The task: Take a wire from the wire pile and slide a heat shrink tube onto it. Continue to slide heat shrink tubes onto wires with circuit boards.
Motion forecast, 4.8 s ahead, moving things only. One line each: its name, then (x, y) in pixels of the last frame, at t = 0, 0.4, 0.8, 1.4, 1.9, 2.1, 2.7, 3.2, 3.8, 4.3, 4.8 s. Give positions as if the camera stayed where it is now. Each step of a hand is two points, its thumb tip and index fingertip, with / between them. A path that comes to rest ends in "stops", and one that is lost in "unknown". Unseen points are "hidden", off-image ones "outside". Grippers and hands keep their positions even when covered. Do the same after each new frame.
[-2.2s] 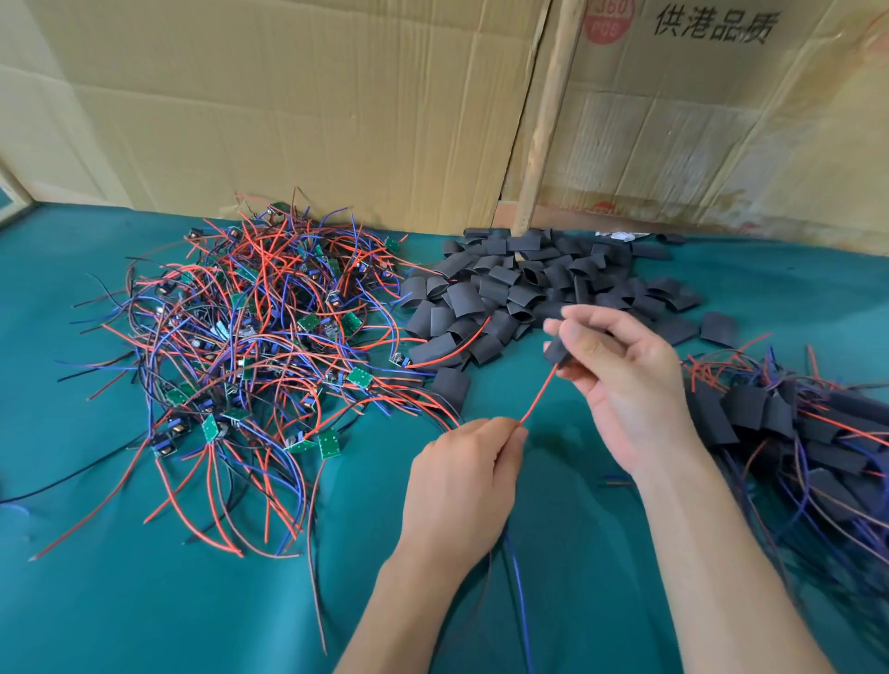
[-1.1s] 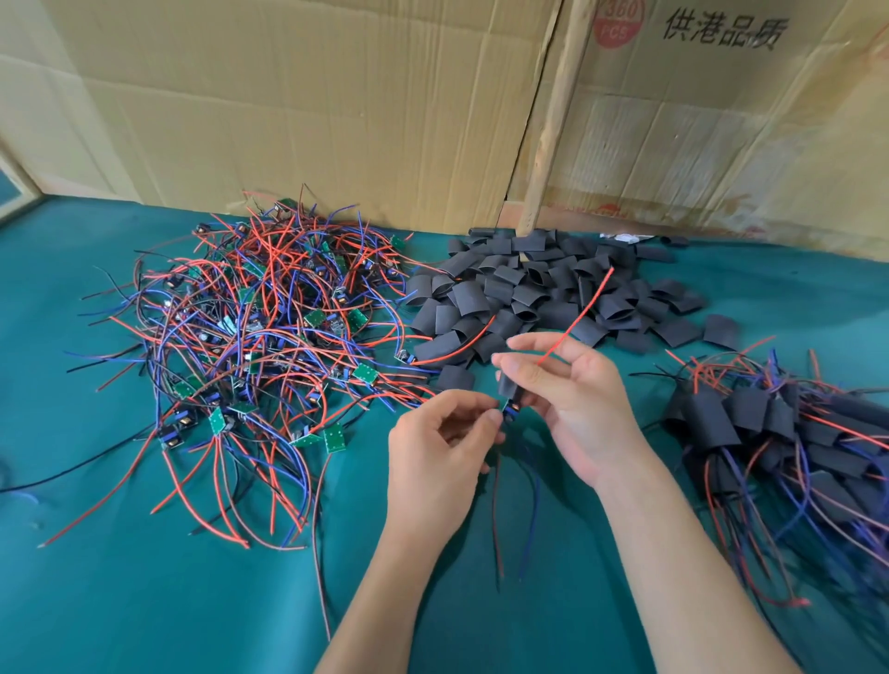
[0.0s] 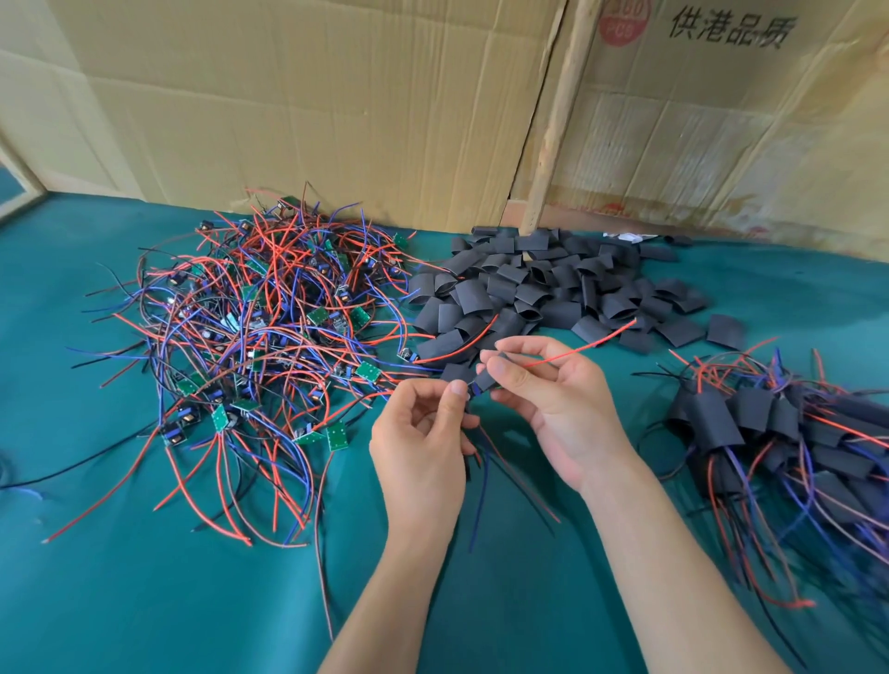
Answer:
small circuit board with red, blue and dark wires: (474, 391) (486, 388) (468, 382) (500, 401) (604, 414) (647, 420) stops
black heat shrink tube: (486, 377) (501, 370) (483, 375) (509, 388) (607, 408) (648, 416) stops
small circuit board with red, brown and black wires: (368, 371) (368, 371) (368, 371) (368, 371) (368, 371) (370, 371) (533, 309) (460, 398) (475, 395) (463, 387) (448, 382)
black heat shrink tube: hidden hidden hidden hidden hidden hidden hidden (496, 345) (496, 345) (489, 371) (471, 372)
left hand: (453, 384)/(456, 399) (478, 403)/(475, 392) (464, 393)/(459, 388) (502, 403)/(486, 408) (508, 421)/(498, 448) (500, 432)/(479, 449) (463, 385)/(486, 389) (470, 383)/(480, 394) (474, 420)/(479, 374) (489, 388)/(470, 375) (465, 393)/(452, 363)
right hand: (495, 366)/(499, 350) (502, 353)/(514, 344) (496, 368)/(496, 348) (495, 385)/(491, 380) (455, 356)/(460, 353) (366, 392)/(385, 369) (541, 324)/(521, 336) (499, 364)/(507, 339) (513, 356)/(515, 337) (502, 384)/(480, 358) (486, 380)/(475, 375)

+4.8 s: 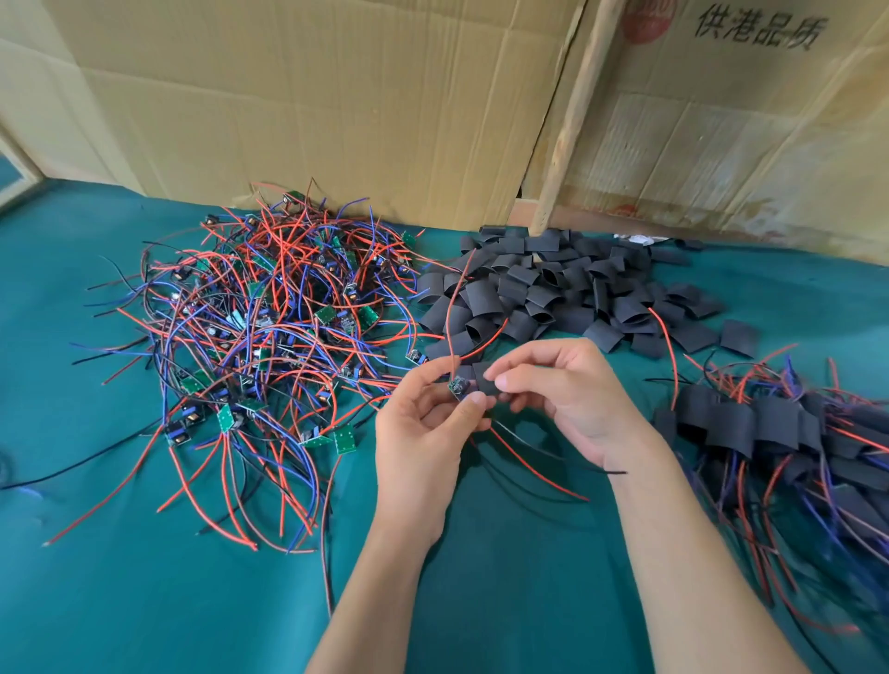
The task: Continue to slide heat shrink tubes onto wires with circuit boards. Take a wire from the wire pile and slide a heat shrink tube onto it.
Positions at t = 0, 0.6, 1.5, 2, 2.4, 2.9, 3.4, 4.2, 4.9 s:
small circuit board with red, brown and black wires: (461, 386) (473, 410) (486, 397) (500, 401) (502, 411) (484, 403) (685, 463) stops
black heat shrink tube: (485, 377) (527, 328) (492, 371) (510, 372) (512, 400) (491, 400) (684, 460) stops
small circuit board with red, blue and dark wires: (417, 357) (417, 357) (417, 357) (417, 357) (417, 357) (417, 357) (417, 357) (417, 357) (420, 378)
left hand: (478, 397)/(465, 366) (467, 387)/(483, 396) (475, 420)/(488, 380) (483, 415)/(495, 408) (491, 423)/(505, 415) (482, 409)/(481, 401) (462, 412)/(472, 394) (469, 412)/(481, 401) (430, 374)/(456, 387)
right hand: (500, 385)/(488, 379) (535, 332)/(536, 307) (494, 382)/(498, 328) (514, 371)/(519, 329) (504, 382)/(506, 352) (482, 392)/(482, 384) (653, 334)/(644, 313) (475, 372)/(481, 370) (474, 449)/(466, 439)

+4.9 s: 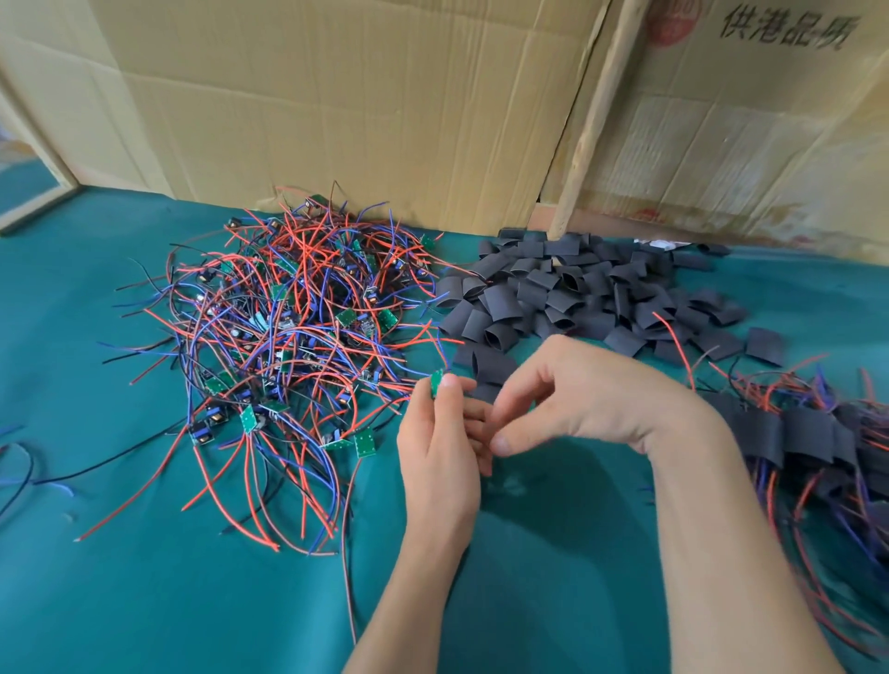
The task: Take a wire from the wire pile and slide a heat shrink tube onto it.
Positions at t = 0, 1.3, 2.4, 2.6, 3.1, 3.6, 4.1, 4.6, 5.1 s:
small circuit board with red, blue and dark wires: (439, 382) (479, 420) stops
black heat shrink tube: hidden (604, 290) (537, 369) (546, 376) (533, 381) (544, 367) (555, 313) (510, 357) (509, 352)
left hand: (450, 378)/(476, 392) (491, 410)/(512, 413) (502, 391)/(518, 404) (498, 396)/(515, 403) (495, 394)/(509, 405) (490, 391)/(504, 406) (492, 393)/(505, 406) (494, 392)/(498, 401) (493, 422)/(476, 383)
right hand: (494, 455)/(486, 444) (598, 267)/(596, 252) (489, 359)/(485, 353) (546, 331)/(547, 344) (516, 398)/(534, 376) (531, 371)/(546, 375) (556, 304)/(564, 303) (504, 352)/(513, 339) (506, 354)/(510, 344)

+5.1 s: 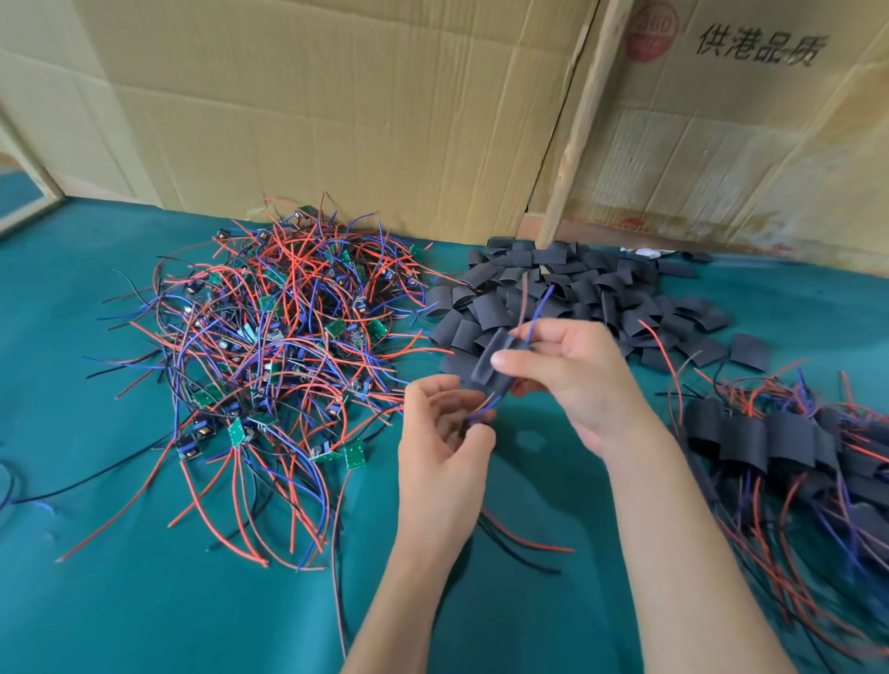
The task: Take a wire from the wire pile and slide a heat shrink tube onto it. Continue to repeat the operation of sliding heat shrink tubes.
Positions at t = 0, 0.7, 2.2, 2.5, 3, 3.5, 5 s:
small circuit board with red, blue and dark wires: (463, 428) (482, 405) (700, 433) stops
black heat shrink tube: (497, 361) (494, 373) (700, 429) stops
small circuit board with red, brown and black wires: hidden hidden hidden (412, 414) (412, 412) (377, 392) (464, 438)
black heat shrink tube: hidden hidden hidden hidden (493, 392) (493, 392) (572, 276)
left hand: (483, 431)/(465, 392) (478, 412)/(469, 406) (416, 427)/(408, 408) (423, 424)/(419, 404) (430, 414)/(451, 407) (376, 392)/(410, 390) (474, 394)/(505, 413)
right hand: (495, 363)/(499, 353) (487, 367)/(496, 372) (421, 378)/(426, 373) (433, 399)/(433, 402) (459, 329)/(456, 332) (497, 437)/(501, 437) (573, 281)/(586, 268)

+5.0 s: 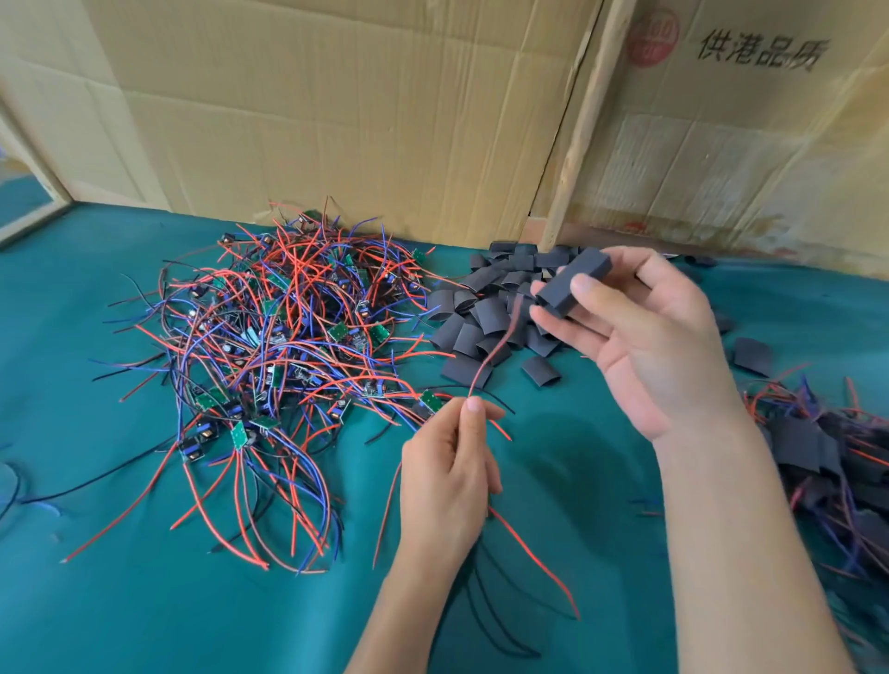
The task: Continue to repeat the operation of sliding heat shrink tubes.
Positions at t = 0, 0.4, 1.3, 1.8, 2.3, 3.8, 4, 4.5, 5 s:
small circuit board with red, brown and black wires: (465, 442) (451, 440) (450, 433) (493, 403) (469, 396) (738, 474) stops
black heat shrink tube: (574, 281) (519, 418) (485, 360) (540, 323) (490, 361) (738, 471) stops
small circuit board with red, brown and black wires: (432, 402) (432, 402) (432, 402) (432, 402) (432, 402) (432, 402) (432, 402) (436, 394) (494, 344)
left hand: (475, 398)/(507, 417) (453, 404)/(477, 397) (452, 406)/(461, 377) (496, 425)/(481, 398) (467, 408)/(461, 401) (430, 416)/(437, 415) (411, 417)/(418, 417) (428, 424)/(435, 419) (456, 408)/(477, 412)
right hand: (574, 286)/(588, 273) (507, 422)/(502, 408) (477, 360)/(491, 332) (534, 328)/(544, 305) (481, 358)/(490, 343) (770, 373)/(799, 390) (524, 362)/(515, 343) (437, 386)/(432, 379) (503, 336)/(496, 325)

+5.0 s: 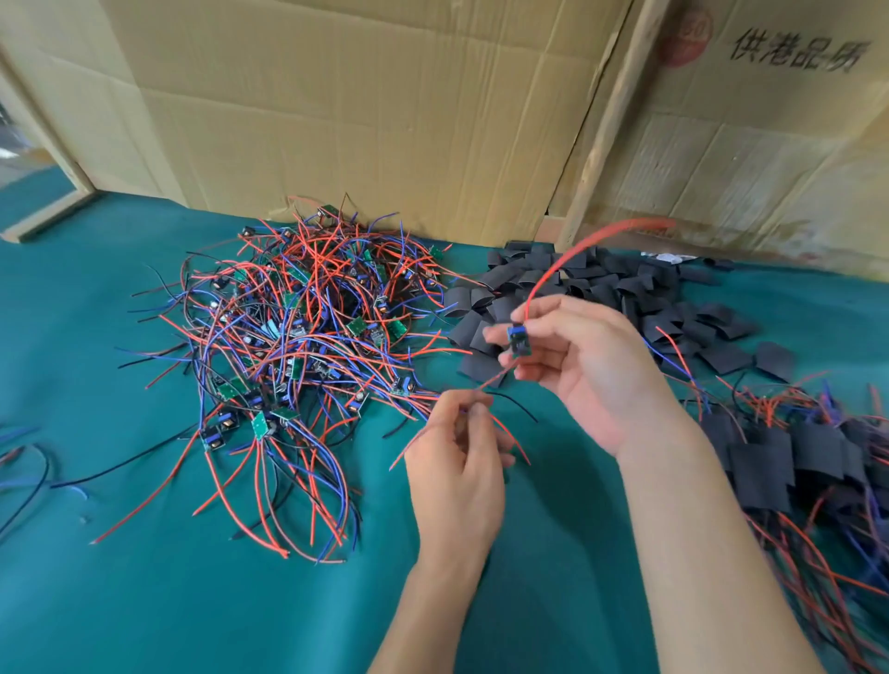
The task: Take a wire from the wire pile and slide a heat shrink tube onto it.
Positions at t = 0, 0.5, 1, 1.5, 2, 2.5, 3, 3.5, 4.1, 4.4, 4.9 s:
small circuit board with red, brown and black wires: (518, 341) (485, 405) (492, 441) (502, 465) (498, 515) (499, 517) (505, 517) (495, 503) stops
black heat shrink tube: hidden hidden (556, 368) (535, 395) (529, 403) (556, 372) (577, 396) (597, 419) (597, 419) (600, 488) (565, 380)
left hand: (477, 404)/(497, 409) (493, 409)/(502, 395) (491, 396)/(501, 428) (488, 401)/(506, 430) (463, 388)/(450, 462) (487, 402)/(485, 420) (485, 389)/(480, 434) (475, 389)/(502, 396) (461, 390)/(486, 407) (468, 391)/(492, 397) (475, 392)/(501, 394)
right hand: (525, 333)/(519, 323) (496, 401)/(499, 397) (553, 383)/(564, 368) (531, 416)/(541, 393) (539, 406)/(526, 382) (549, 361)/(538, 362) (563, 367)/(556, 360) (558, 373)/(548, 368) (566, 507)/(577, 451) (577, 536)/(585, 488) (551, 405)/(565, 371)

